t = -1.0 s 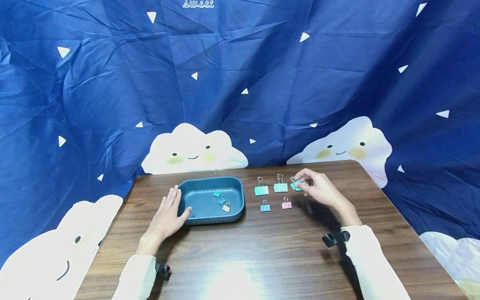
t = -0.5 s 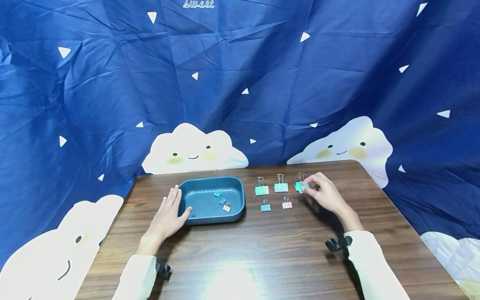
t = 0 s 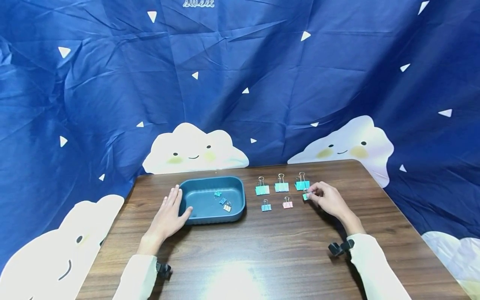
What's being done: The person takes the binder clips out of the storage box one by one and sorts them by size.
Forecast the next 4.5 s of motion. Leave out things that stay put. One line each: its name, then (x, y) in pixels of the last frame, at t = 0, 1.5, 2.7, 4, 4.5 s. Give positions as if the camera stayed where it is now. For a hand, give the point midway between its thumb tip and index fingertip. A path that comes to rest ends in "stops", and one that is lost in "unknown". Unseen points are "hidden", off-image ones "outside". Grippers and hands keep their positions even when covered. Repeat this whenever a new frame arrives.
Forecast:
right hand: (313, 193) (314, 196) (279, 189) (231, 185) (226, 188)

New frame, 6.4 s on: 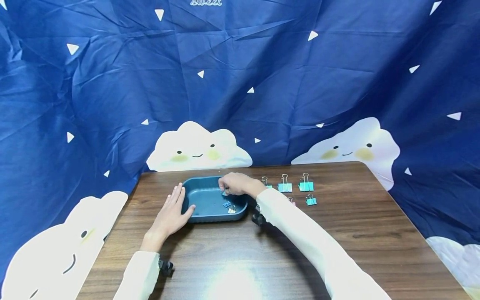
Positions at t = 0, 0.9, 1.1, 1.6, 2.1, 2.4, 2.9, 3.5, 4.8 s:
small teal binder clip: (225, 193) (236, 184) (240, 184) (251, 185) (263, 186) (269, 195) (272, 210) (271, 221) (272, 224)
right hand: (230, 193) (241, 185) (245, 184) (257, 183) (269, 184) (274, 193) (278, 208) (277, 219) (278, 219)

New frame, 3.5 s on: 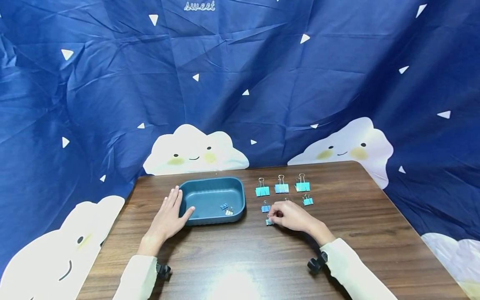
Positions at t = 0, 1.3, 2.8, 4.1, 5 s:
right hand: (274, 219) (275, 219) (233, 192) (228, 205) (228, 204)

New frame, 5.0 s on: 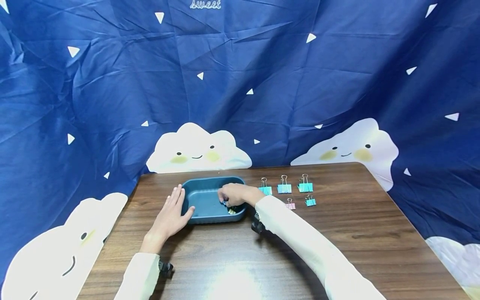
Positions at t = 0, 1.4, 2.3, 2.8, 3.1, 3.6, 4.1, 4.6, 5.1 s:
small blue binder clip: (226, 203) (239, 182) (260, 186) (269, 187) (275, 191) (284, 207) (291, 217) (294, 220) (296, 223)
right hand: (230, 203) (241, 185) (260, 182) (275, 184) (282, 189) (291, 205) (297, 213) (303, 218) (303, 219)

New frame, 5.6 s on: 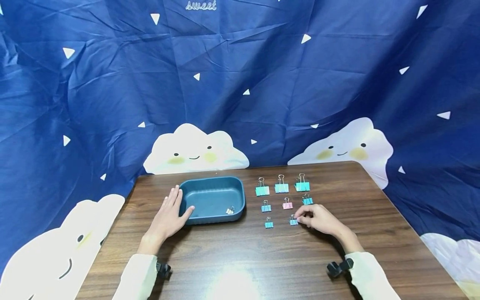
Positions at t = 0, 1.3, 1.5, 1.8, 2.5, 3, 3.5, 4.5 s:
right hand: (302, 218) (251, 194) (242, 193) (235, 195) (233, 206) (236, 206) (235, 206) (232, 202)

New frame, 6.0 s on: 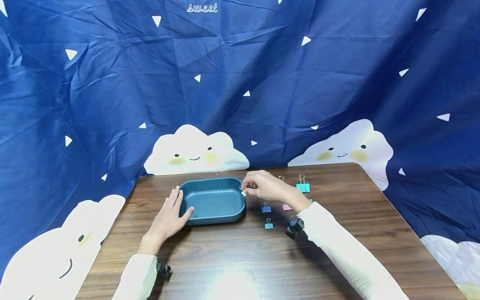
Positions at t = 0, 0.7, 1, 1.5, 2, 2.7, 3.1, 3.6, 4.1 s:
small pale yellow binder clip: (244, 193) (267, 192) (276, 192) (292, 196) (306, 204) (313, 219) stops
right hand: (249, 191) (273, 190) (282, 190) (299, 194) (313, 202) (318, 216) (320, 218) stops

